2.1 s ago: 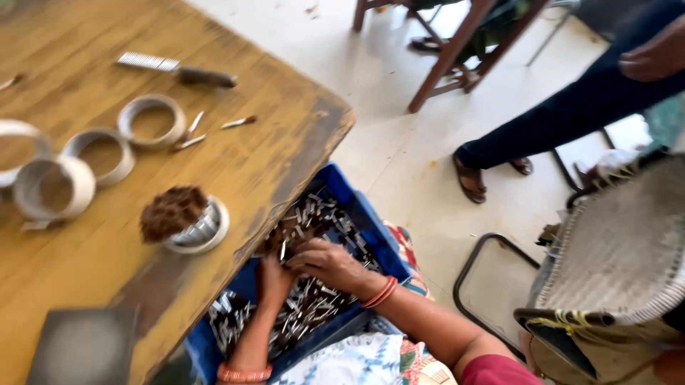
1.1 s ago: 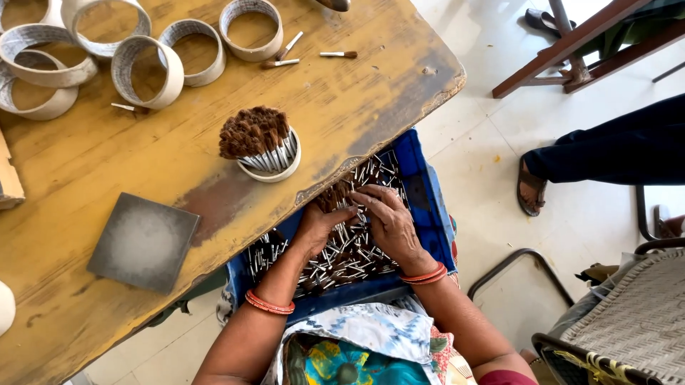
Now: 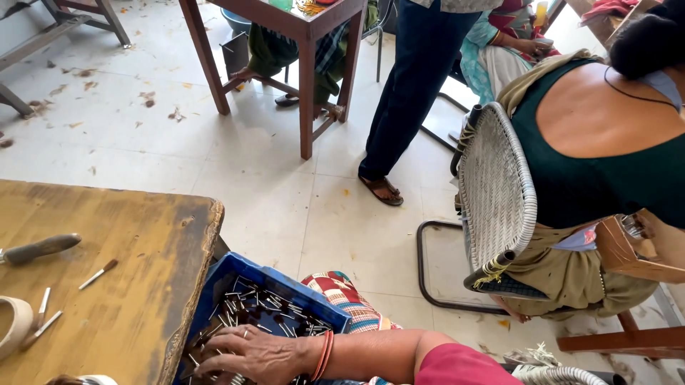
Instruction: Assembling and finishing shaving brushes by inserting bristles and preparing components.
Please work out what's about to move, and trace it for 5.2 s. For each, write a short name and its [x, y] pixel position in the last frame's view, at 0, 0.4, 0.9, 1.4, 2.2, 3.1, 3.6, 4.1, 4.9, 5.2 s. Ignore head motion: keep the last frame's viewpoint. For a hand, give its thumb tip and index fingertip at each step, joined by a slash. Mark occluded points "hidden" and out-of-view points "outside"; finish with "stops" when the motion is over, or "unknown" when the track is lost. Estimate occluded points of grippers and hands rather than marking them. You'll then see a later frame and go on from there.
bunch of brown bristle tips with metal ferrules: [224, 382] [231, 379] [231, 374] [228, 359] [205, 374] [228, 372] [218, 366] [211, 374] outside outside
right hand: outside/[215, 370] outside/[222, 379] [236, 371]/[228, 368] [238, 376]/[227, 371] [219, 372]/[205, 363] [229, 343]/[225, 353] outside outside/[210, 384] outside outside

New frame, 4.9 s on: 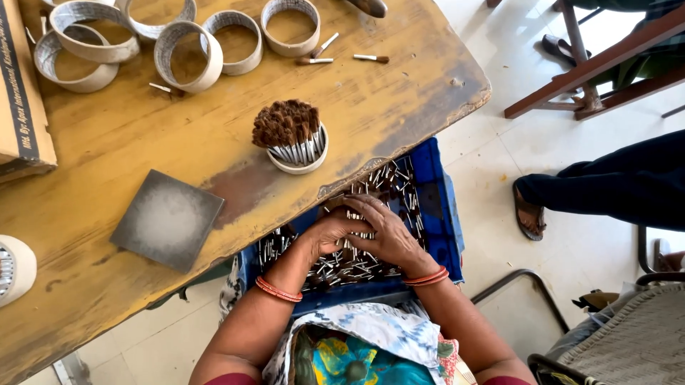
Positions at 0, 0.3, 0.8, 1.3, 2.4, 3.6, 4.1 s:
bunch of brown bristle tips with metal ferrules: [353, 217] [342, 204] [351, 208] [355, 202] [353, 219] [354, 219] [363, 214]
left hand: [370, 227]/[374, 209] [343, 186]/[349, 185] [357, 196]/[355, 191] [374, 211]/[374, 200] [370, 214]/[372, 194] [373, 227]/[377, 215] [372, 229]/[375, 210]
right hand: [349, 240]/[350, 194] [355, 236]/[349, 208] [390, 197]/[390, 189] [381, 201]/[379, 191] [348, 239]/[355, 185] [351, 240]/[351, 191] [368, 239]/[370, 193]

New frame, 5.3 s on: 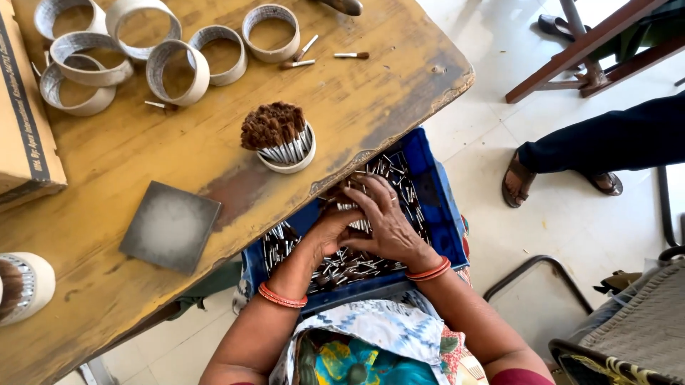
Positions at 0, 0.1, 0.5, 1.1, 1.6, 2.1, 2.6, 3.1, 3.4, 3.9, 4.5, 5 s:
bunch of brown bristle tips with metal ferrules: [352, 212] [352, 213] [356, 208] [378, 179] [244, 146] [237, 151] hidden hidden hidden hidden hidden hidden
left hand: [362, 210]/[366, 200] [371, 221]/[371, 203] [360, 221]/[353, 182] [330, 251]/[332, 226] [267, 184]/[212, 95] [264, 183]/[200, 91] [264, 175]/[210, 94] [342, 274]/[348, 254] [348, 209]/[365, 207] [371, 192]/[371, 186] [313, 273]/[310, 260] [343, 218]/[322, 183]
right hand: [348, 236]/[351, 190] [350, 239]/[344, 195] [353, 236]/[365, 184] [378, 140]/[369, 156] [243, 153]/[252, 143] [237, 172]/[230, 138] [365, 112]/[356, 106] [508, 169]/[462, 145] [440, 231]/[433, 172] [466, 184]/[493, 144] outside [621, 336]/[521, 276]

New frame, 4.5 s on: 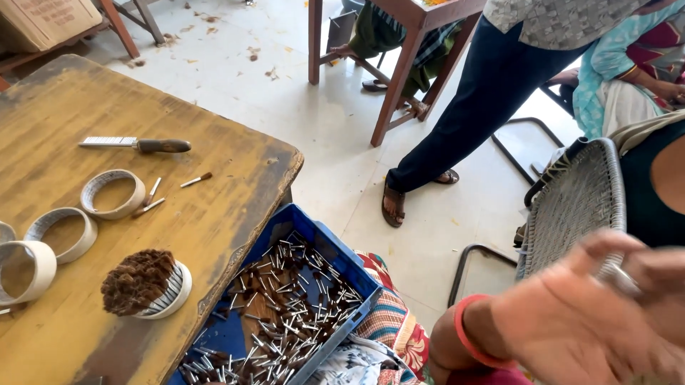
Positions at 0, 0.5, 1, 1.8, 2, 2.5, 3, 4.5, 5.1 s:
left hand: [262, 383]/[256, 371] [265, 311]/[231, 288] [229, 291]/[195, 291] [288, 360]/[260, 302] [280, 317]/[273, 304] [270, 280]/[276, 284] [291, 299]/[289, 286] [269, 287]/[285, 284] [294, 298]/[291, 284]
right hand: [645, 275]/[549, 225] [431, 306]/[356, 299] [345, 361]/[272, 352] [299, 343]/[268, 297] [293, 321]/[286, 301] [275, 315]/[269, 283] [277, 281]/[274, 274] [281, 301]/[272, 297] [286, 302]/[271, 300]

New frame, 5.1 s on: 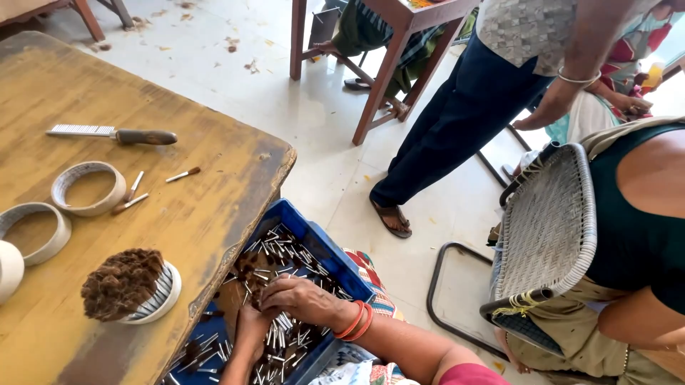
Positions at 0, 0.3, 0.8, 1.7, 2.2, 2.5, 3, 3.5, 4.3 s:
bunch of brown bristle tips with metal ferrules: [260, 296] [253, 305] [253, 310] [248, 317] [243, 308] [247, 311] [239, 307] [236, 304] [251, 303]
left hand: [281, 305]/[277, 291] [247, 301]/[260, 297] [273, 315]/[265, 301] [246, 294]/[246, 284] [236, 289]/[243, 284] [232, 291]/[246, 287] [266, 310]/[258, 296] [252, 295]/[256, 289] [277, 306]/[266, 286]
right hand: [277, 309]/[263, 307] [268, 327]/[255, 317] [268, 312]/[254, 307] [243, 344]/[223, 298] [251, 336]/[230, 336] [256, 314]/[246, 302] [249, 313]/[237, 307] [245, 322]/[234, 304] [257, 304]/[249, 292]

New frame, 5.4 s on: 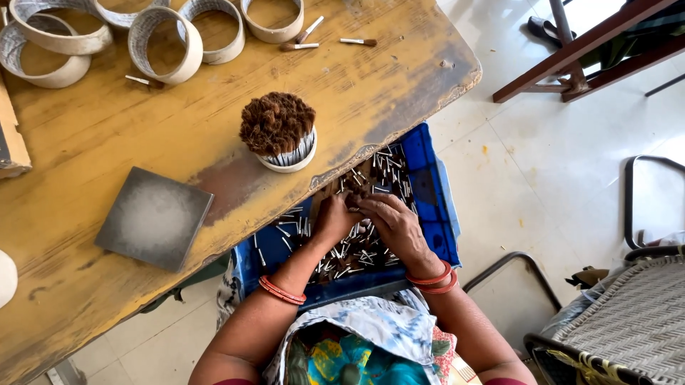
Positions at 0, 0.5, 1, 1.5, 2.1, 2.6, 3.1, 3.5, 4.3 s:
bunch of brown bristle tips with metal ferrules: [353, 201] [351, 197] [355, 208] [351, 217] [352, 199] [346, 208] [355, 223] [351, 197] [366, 226]
left hand: [366, 215]/[363, 200] [365, 194]/[374, 192] [369, 202]/[373, 200] [372, 224]/[377, 206] [351, 180]/[358, 178] [363, 198]/[368, 194] [373, 221]/[379, 211] [352, 183]/[361, 187] [374, 223]/[378, 205]
right hand: [369, 214]/[361, 201] [371, 214]/[369, 203] [388, 198]/[389, 190] [348, 241]/[347, 190] [357, 229]/[344, 210] [349, 238]/[351, 207] [353, 234]/[348, 192] [367, 227]/[352, 216] [362, 248]/[365, 198]

